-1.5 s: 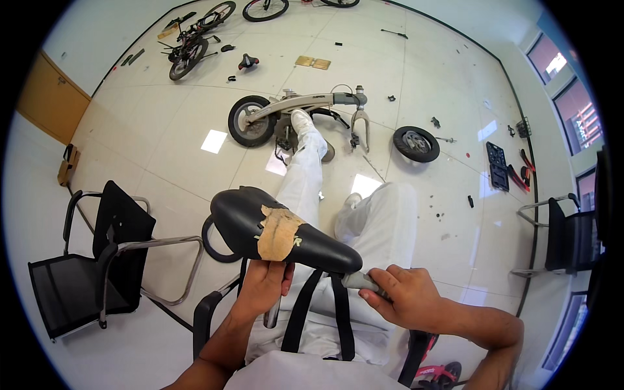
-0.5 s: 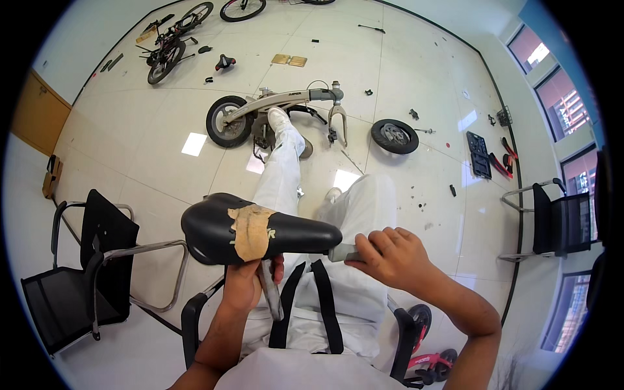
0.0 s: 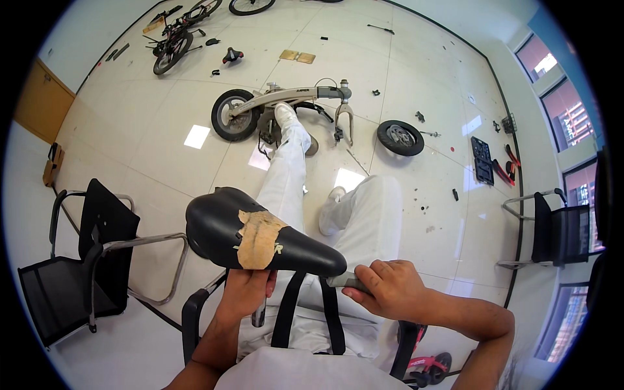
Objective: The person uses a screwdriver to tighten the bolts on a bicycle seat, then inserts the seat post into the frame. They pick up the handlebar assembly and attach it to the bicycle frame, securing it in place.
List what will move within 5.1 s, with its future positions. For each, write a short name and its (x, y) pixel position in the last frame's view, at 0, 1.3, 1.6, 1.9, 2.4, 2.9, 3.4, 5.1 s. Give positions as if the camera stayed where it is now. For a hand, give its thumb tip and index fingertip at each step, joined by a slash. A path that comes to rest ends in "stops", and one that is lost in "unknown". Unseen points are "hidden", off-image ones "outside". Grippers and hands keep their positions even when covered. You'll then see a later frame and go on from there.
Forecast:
black taped bicycle saddle with seat post: (259, 236) (251, 228) (261, 231) (271, 232) (257, 223) (214, 180) (214, 180) (156, 203)
gray-handled screwdriver: (341, 280) (334, 261) (338, 277) (344, 281) (354, 272) (336, 237) (376, 162) (293, 200)
left hand: (266, 256)/(274, 266) (258, 239)/(270, 250) (269, 248)/(272, 265) (278, 252)/(276, 270) (264, 242)/(276, 247) (245, 229)/(238, 196) (247, 230)/(237, 197) (161, 220)/(174, 201)
right hand: (348, 294)/(366, 279) (349, 270)/(359, 253) (345, 290)/(358, 271) (348, 297)/(358, 282) (361, 277)/(354, 286) (346, 261)/(347, 241) (377, 203)/(389, 173) (296, 223)/(304, 203)

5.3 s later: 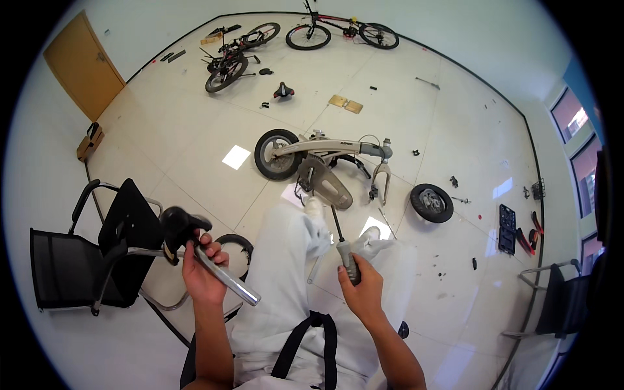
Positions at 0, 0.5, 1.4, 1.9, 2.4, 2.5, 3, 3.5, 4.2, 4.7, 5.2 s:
black taped bicycle saddle with seat post: (181, 229) (334, 173) (362, 168) (351, 146) (360, 134) (360, 132) (282, 141) (278, 144) (273, 138) (283, 142) (276, 138)
gray-handled screwdriver: (345, 252) (327, 250) (315, 249) (323, 251) stops
champagne bicycle frame with rear wheel: (328, 145) (328, 145) (328, 145) (320, 149) (318, 154) (319, 153) (310, 162) (324, 161) (321, 183) stops
left hand: (189, 243)/(201, 233) (342, 183)/(339, 189) (371, 184)/(365, 182) (351, 169)/(348, 162) (357, 153)/(357, 149) (357, 150)/(357, 147) (302, 135)/(300, 138) (294, 143)/(286, 148) (286, 145)/(278, 137) (294, 153)/(286, 142) (288, 150)/(282, 139)
right hand: (340, 270)/(350, 258) (324, 233)/(330, 235) (329, 255)/(332, 254) (300, 188)/(304, 183) (305, 193)/(308, 188) (304, 193)/(307, 188) (338, 158)/(338, 144) (335, 164)/(334, 150) (332, 186)/(331, 177) (330, 187)/(329, 179) (327, 185)/(327, 177)

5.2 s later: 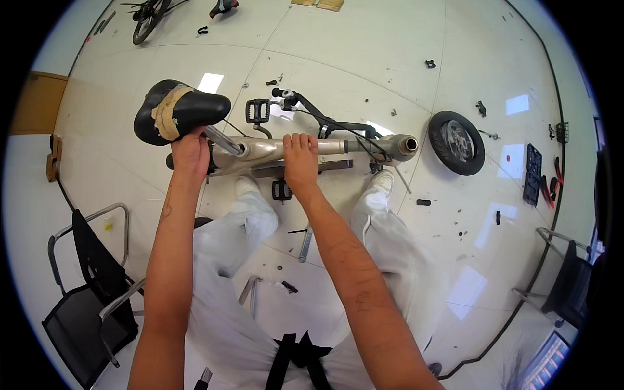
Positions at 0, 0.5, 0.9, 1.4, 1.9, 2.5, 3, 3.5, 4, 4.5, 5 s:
black taped bicycle saddle with seat post: (177, 111) (176, 113) (180, 112) (196, 121) (197, 123) (218, 141) (213, 133) (236, 139) (229, 130) (219, 128) (219, 133)
champagne bicycle frame with rear wheel: (273, 150) (271, 146) (270, 143) (272, 143) (270, 143) (273, 153) (303, 145) (288, 152) (305, 150) (300, 145) (300, 146)
left hand: (203, 123)/(189, 107) (205, 121)/(189, 107) (210, 120)/(191, 104) (219, 126)/(202, 115) (224, 130)/(219, 120) (238, 146)/(229, 134) (220, 171)/(197, 156) (230, 156)/(222, 114) (226, 139)/(214, 113) (208, 124)/(201, 122) (204, 116)/(203, 110)
right hand: (290, 152)/(289, 138) (293, 150)/(291, 135) (293, 147)/(290, 134) (294, 148)/(290, 134) (291, 146)/(289, 134) (286, 131)/(288, 117) (234, 131)/(242, 114) (296, 136)/(299, 127) (306, 238)/(317, 237) (284, 174)/(291, 169) (309, 226)/(310, 226)

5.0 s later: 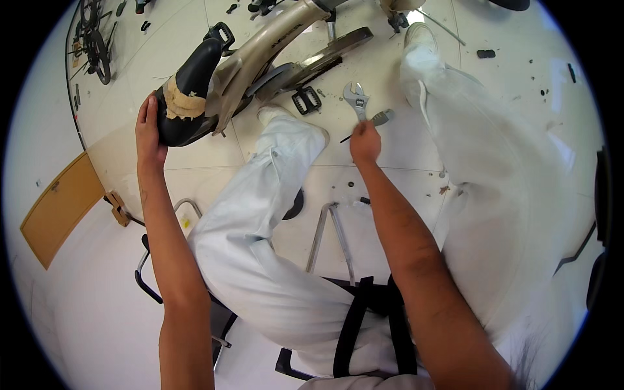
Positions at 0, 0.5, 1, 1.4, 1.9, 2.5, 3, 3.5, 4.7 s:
black taped bicycle saddle with seat post: (187, 96) (192, 95) (191, 97) (191, 97) (180, 97) (175, 89) (194, 105) stops
gray-handled screwdriver: (377, 120) (377, 120) (377, 123) (369, 116) (373, 113) (369, 117) (370, 116) (428, 162) (428, 162)
champagne bicycle frame with rear wheel: (263, 47) (263, 50) (266, 50) (266, 50) (257, 53) (253, 45) (275, 59) (295, 53) (272, 57)
left hand: (155, 97)/(159, 91) (155, 96)/(168, 95) (155, 100)/(169, 96) (153, 100)/(165, 98) (150, 99)/(165, 98) (146, 102)/(161, 98) (157, 99)/(168, 96) (172, 93)/(178, 90) (157, 98)/(160, 99)
right hand: (358, 128)/(359, 127) (306, 100)/(309, 100) (373, 134)/(381, 133) (358, 127)/(376, 121) (366, 133)/(375, 128) (360, 139)/(369, 132) (364, 133)/(378, 130) outside outside

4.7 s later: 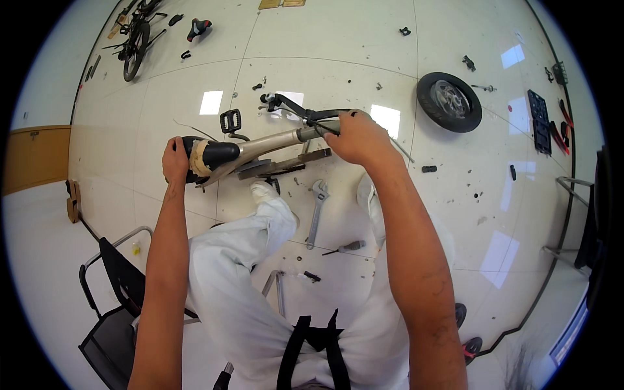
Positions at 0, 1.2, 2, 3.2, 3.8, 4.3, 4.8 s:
black handlebar with stem and bell: (310, 115) (310, 115) (312, 115) (285, 129) (248, 128) (288, 139) (361, 61)
left hand: (178, 138)/(178, 139) (212, 116)/(212, 112) (313, 125)/(316, 114) (300, 133)/(306, 125) (262, 115)/(248, 116) (306, 160)/(309, 161) (276, 117)/(274, 106)
right hand: (329, 138)/(344, 131) (396, 68)/(392, 91) (400, 51)/(402, 58) (360, 90)/(355, 85) (344, 78)/(336, 113) (348, 82)/(325, 102) (422, 66)/(399, 62)

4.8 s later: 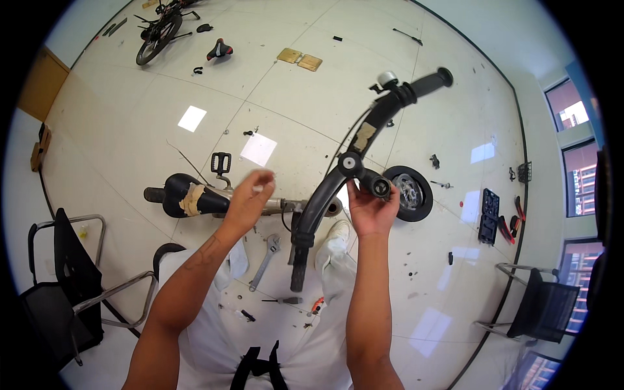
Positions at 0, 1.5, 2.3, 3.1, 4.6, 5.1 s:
black handlebar with stem and bell: (349, 164) (329, 173) (324, 201) (276, 235) (279, 226) (280, 226)
left hand: (276, 190)/(277, 179) (297, 227)/(291, 239) (263, 173)/(248, 134) (237, 174)/(231, 131) (246, 161)/(256, 141) (242, 162)/(260, 142)
right hand: (390, 183)/(376, 176) (379, 181)/(362, 178) (373, 178)/(346, 180) (334, 191)/(312, 202) (322, 193)/(310, 190) (322, 192)/(308, 190)

